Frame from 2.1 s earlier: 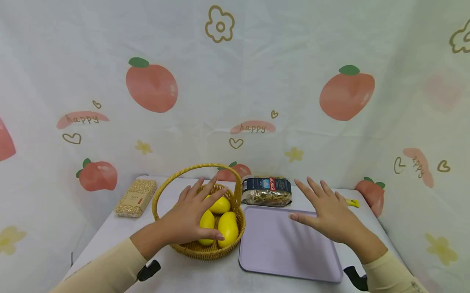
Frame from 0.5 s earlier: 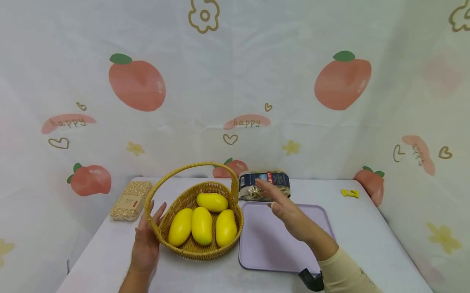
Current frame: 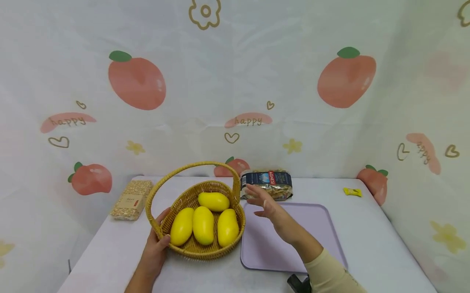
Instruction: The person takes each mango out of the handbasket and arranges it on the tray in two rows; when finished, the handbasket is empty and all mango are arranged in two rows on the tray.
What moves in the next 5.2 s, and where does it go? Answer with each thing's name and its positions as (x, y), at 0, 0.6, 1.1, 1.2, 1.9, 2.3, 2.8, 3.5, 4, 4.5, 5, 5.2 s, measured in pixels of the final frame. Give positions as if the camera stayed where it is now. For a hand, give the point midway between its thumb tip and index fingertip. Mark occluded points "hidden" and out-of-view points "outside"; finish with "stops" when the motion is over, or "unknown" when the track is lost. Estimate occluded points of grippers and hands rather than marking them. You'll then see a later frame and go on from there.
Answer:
yellow mango: (228, 227) (228, 227) (228, 227) (228, 227) (217, 229) (216, 222) (215, 213) (239, 211) (262, 208) (273, 216) (277, 213) (278, 213)
right hand: (253, 193) (240, 188) (212, 206) (209, 211) (205, 232) (210, 225) (215, 213) (238, 211) (262, 209) (275, 215) stops

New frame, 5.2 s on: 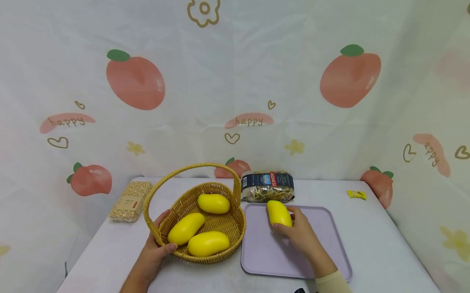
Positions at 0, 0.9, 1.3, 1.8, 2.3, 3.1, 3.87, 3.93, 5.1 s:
yellow mango: (209, 243) (209, 243) (209, 243) (209, 243) (209, 243) (209, 243) (209, 243) (209, 243) (198, 245)
right hand: (279, 218) (279, 217) (282, 215) (290, 200) (291, 197) (245, 213) (202, 220) (201, 224) (195, 247)

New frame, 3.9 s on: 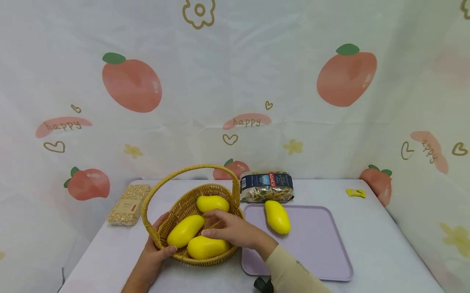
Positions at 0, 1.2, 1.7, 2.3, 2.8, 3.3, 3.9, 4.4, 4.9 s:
yellow mango: (208, 247) (197, 247) (200, 230) (224, 225) (251, 229) (273, 232) (295, 221) (305, 215) (308, 217)
right hand: (200, 226) (195, 249) (200, 229) (223, 221) (253, 220) (272, 222) (295, 211) (306, 207) (308, 208)

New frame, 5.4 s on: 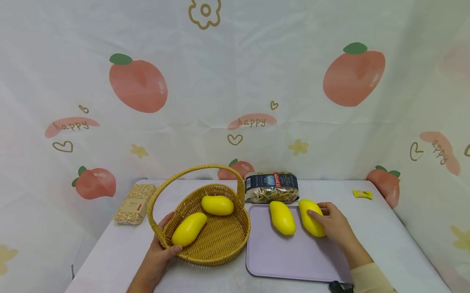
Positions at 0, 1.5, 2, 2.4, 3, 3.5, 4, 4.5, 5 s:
right hand: (312, 209) (315, 211) (316, 201) (309, 195) (282, 201) (247, 211) (217, 211) (199, 209) (187, 217)

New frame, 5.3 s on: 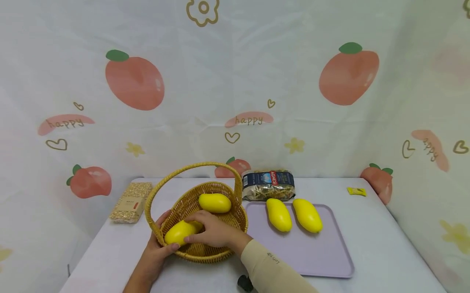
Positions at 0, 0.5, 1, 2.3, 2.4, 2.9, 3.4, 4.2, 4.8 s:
yellow mango: (183, 233) (187, 240) (191, 236) (205, 225) (209, 227) (228, 234) (249, 240) (277, 250) (278, 250)
right hand: (181, 232) (184, 242) (186, 240) (202, 221) (208, 220) (229, 223) (246, 228) (269, 236) (274, 244)

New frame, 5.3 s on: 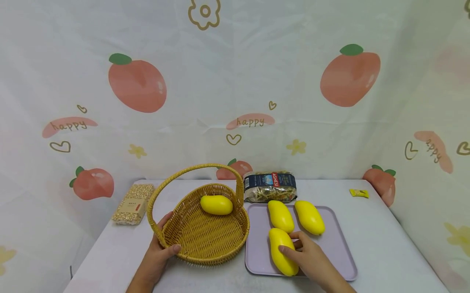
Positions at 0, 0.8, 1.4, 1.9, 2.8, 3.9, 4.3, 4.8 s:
right hand: (281, 244) (280, 246) (282, 248) (288, 237) (300, 204) (239, 193) (224, 192) (205, 201)

